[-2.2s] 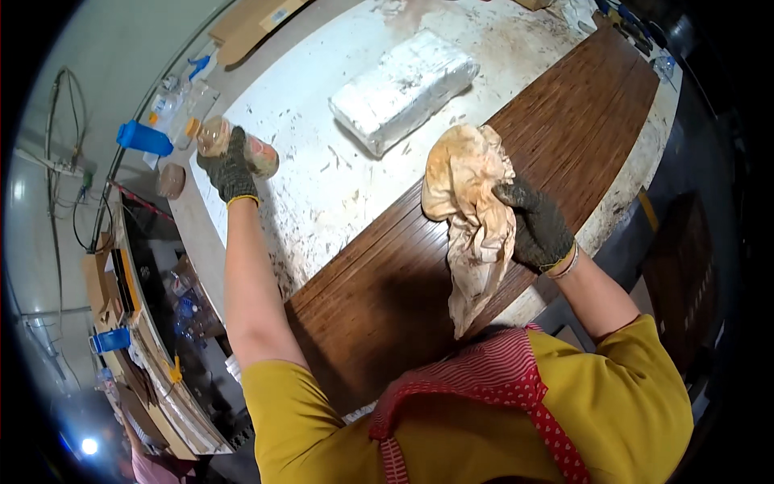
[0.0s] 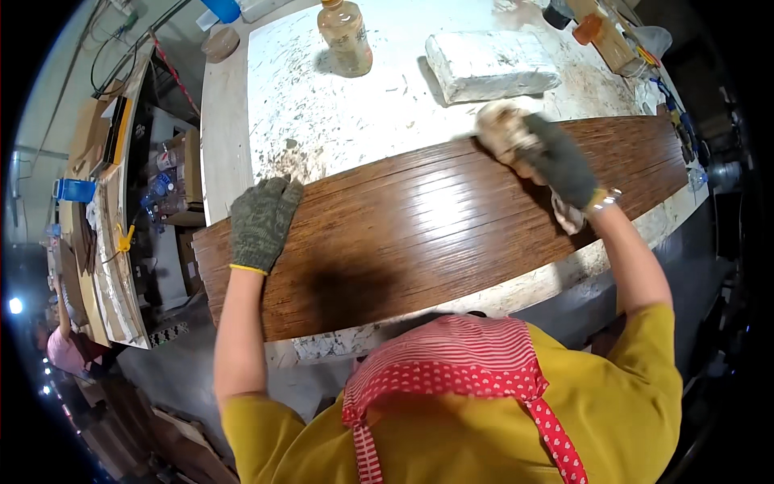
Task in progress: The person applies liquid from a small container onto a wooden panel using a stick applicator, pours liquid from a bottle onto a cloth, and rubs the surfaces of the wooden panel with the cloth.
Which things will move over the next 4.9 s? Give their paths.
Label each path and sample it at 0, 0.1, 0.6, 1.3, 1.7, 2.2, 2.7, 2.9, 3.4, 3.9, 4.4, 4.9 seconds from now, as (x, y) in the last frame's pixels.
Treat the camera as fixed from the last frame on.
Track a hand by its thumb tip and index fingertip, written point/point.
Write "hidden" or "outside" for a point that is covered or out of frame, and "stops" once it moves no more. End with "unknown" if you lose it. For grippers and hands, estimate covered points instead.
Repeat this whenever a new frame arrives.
stained cream cloth: (510, 136) (419, 146) (336, 179) (349, 179) (490, 135) (373, 169) (346, 182) (255, 209) (210, 226) (207, 224) (228, 224) (188, 242)
left hand: (289, 185)/(289, 166) (283, 194)/(290, 174) (294, 183)/(293, 171) (295, 183)/(294, 171) (266, 196)/(276, 176) (228, 213)/(235, 191) (216, 216)/(216, 200) (207, 207)/(217, 206) (215, 209)/(222, 198) (211, 208)/(223, 199) (216, 206)/(236, 199) (209, 209)/(226, 200)
right hand: (534, 140)/(529, 117) (426, 163)/(418, 148) (365, 198)/(354, 182) (376, 192)/(362, 183) (500, 143)/(484, 123) (374, 190)/(366, 177) (341, 202)/(323, 198) (271, 225)/(253, 222) (233, 241)/(217, 236) (227, 236)/(215, 229) (224, 226)/(218, 226) (210, 247)/(201, 245)

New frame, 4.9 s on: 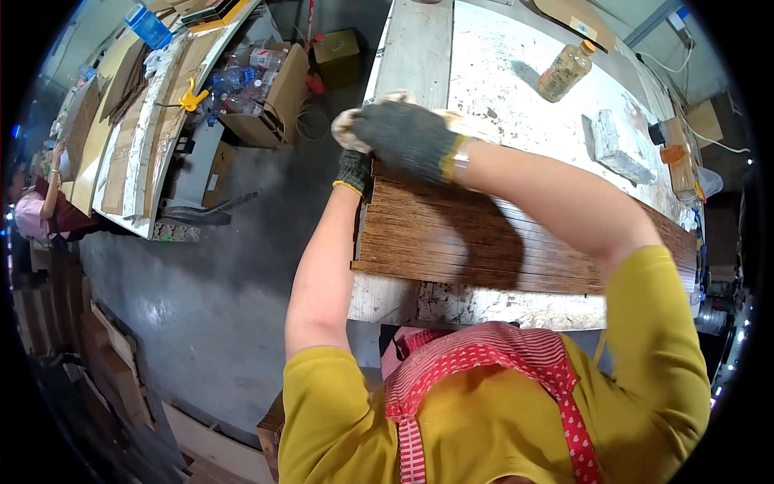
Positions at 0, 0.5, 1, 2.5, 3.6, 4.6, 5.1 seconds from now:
stained cream cloth: (362, 126) (372, 123) (397, 129) (389, 129) (462, 146) (502, 151) (534, 149)
left hand: (372, 113)/(385, 119) (377, 116)/(385, 118) (368, 115)/(379, 116) (370, 117)/(378, 115) (365, 113)/(383, 121) (373, 107)/(388, 120) (400, 128)/(389, 114)
right hand: (392, 147)/(377, 139) (400, 142)/(387, 132) (410, 149)/(397, 136) (389, 143)/(382, 139) (470, 159)/(454, 145) (517, 161)/(507, 144) (537, 166)/(535, 155)

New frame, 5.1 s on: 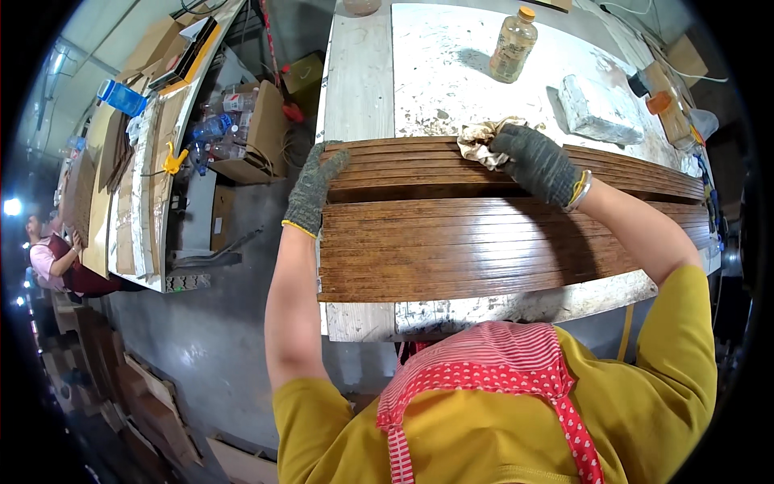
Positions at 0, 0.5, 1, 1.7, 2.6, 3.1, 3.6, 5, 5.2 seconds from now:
plastic bottle with orange cap: (513, 47) (513, 47) (513, 47) (513, 47) (486, 43) (514, 41) (580, 125) (578, 173) (566, 179)
stained cream cloth: (486, 143) (440, 144) (415, 154) (549, 211) (658, 223) (642, 221) (634, 196) (727, 223) (692, 216)
brown slatted wooden panel: (514, 218) (514, 214) (514, 218) (587, 214) stops
left hand: (347, 157)/(339, 144) (343, 162)/(338, 145) (342, 163)/(341, 149) (491, 182)/(481, 152) (509, 51)/(463, 19) (535, 58)/(504, 17) (589, 162)/(580, 88) (576, 220)/(583, 128) (562, 224)/(566, 127)
right hand: (493, 160)/(488, 149) (440, 156)/(429, 154) (435, 166)/(422, 161) (577, 174)/(554, 176) (673, 229)/(664, 210) (650, 197)/(645, 172) (631, 230)/(641, 206) unknown

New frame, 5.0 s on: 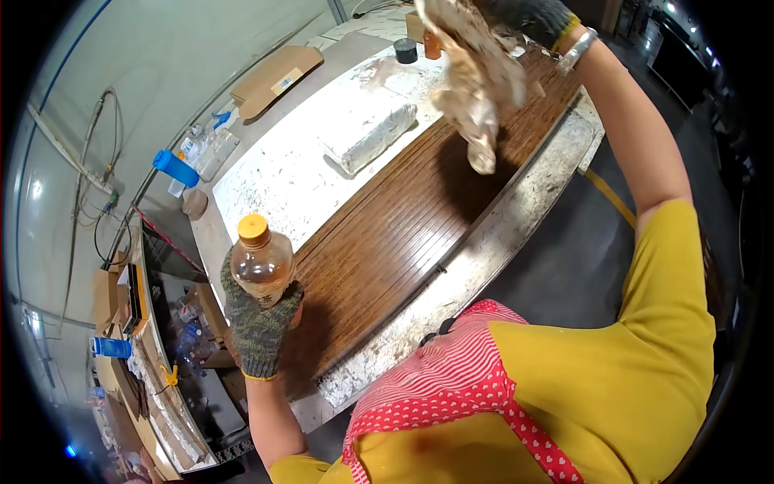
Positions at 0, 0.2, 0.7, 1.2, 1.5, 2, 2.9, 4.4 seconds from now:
plastic bottle with orange cap: (264, 269) (260, 280) (270, 275) (317, 240) (341, 241) (328, 236) (298, 171) (281, 175)
stained cream cloth: (475, 79) (447, 129) (428, 186) (396, 205) (398, 223) (403, 226) (410, 202) (256, 321)
left hand: (299, 286)/(241, 248) (292, 297)/(233, 260) (304, 295)/(248, 257) (340, 266)/(294, 221) (344, 269)/(328, 218) (329, 242)/(339, 209) (311, 189)/(286, 170) (258, 336)/(246, 325)
right hand: outside (413, 72)/(401, 63) (433, 137)/(446, 111) (409, 199)/(403, 182) (405, 207)/(380, 198) (407, 197)/(380, 199) (431, 166)/(406, 173) (262, 337)/(249, 336)

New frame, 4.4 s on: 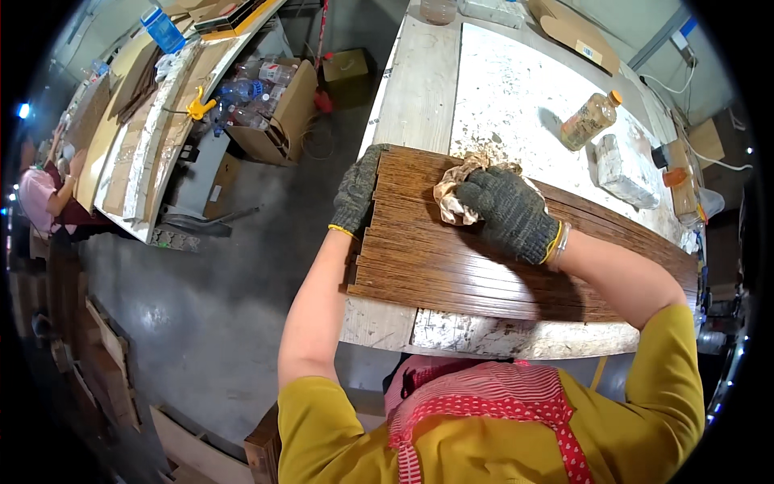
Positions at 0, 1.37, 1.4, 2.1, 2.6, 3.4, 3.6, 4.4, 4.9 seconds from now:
stained cream cloth: (468, 189) (406, 167) (421, 173) (480, 185) (484, 168) (471, 220) (391, 199) (390, 252) (540, 271)
left hand: (374, 177)/(373, 153) (383, 167)/(389, 160) (384, 169)/(388, 161) (387, 159)/(390, 146) (381, 162)/(389, 149) (384, 158)/(390, 138) (385, 169)/(395, 149) (385, 159)/(391, 140) (374, 158)/(381, 139)
right hand: (448, 208)/(433, 189) (420, 192)/(402, 184) (434, 195)/(417, 187) (470, 201)/(466, 194) (481, 184)/(481, 178) (445, 231)/(432, 216) (412, 233)/(382, 208) (383, 298)/(360, 265) (512, 296)/(510, 271)

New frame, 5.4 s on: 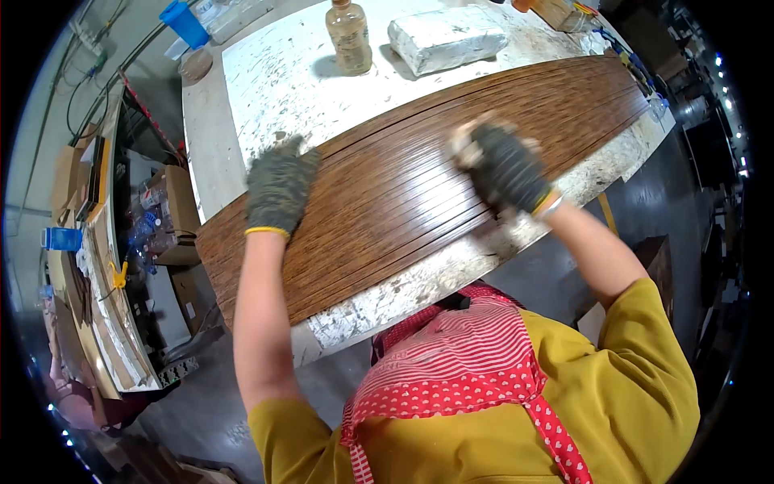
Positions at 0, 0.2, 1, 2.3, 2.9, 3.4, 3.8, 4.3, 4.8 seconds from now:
stained cream cloth: (481, 143) (517, 111) (531, 108) (488, 118) (438, 154) (457, 107) (478, 94) (521, 90) (520, 93)
left hand: (306, 157)/(296, 146) (304, 165)/(305, 147) (369, 132)/(353, 127) (374, 124)/(351, 125) (384, 135)/(356, 126) (383, 133)/(357, 127) (386, 133)/(359, 126) (388, 137)/(359, 123) (439, 140)/(400, 99)
right hand: (472, 168)/(466, 160) (503, 116)/(496, 109) (516, 94)/(519, 99) (475, 125)/(470, 119) (443, 165)/(452, 144) (450, 90)/(454, 106) (451, 107)/(455, 106) (508, 83)/(512, 83) (506, 100)/(504, 84)

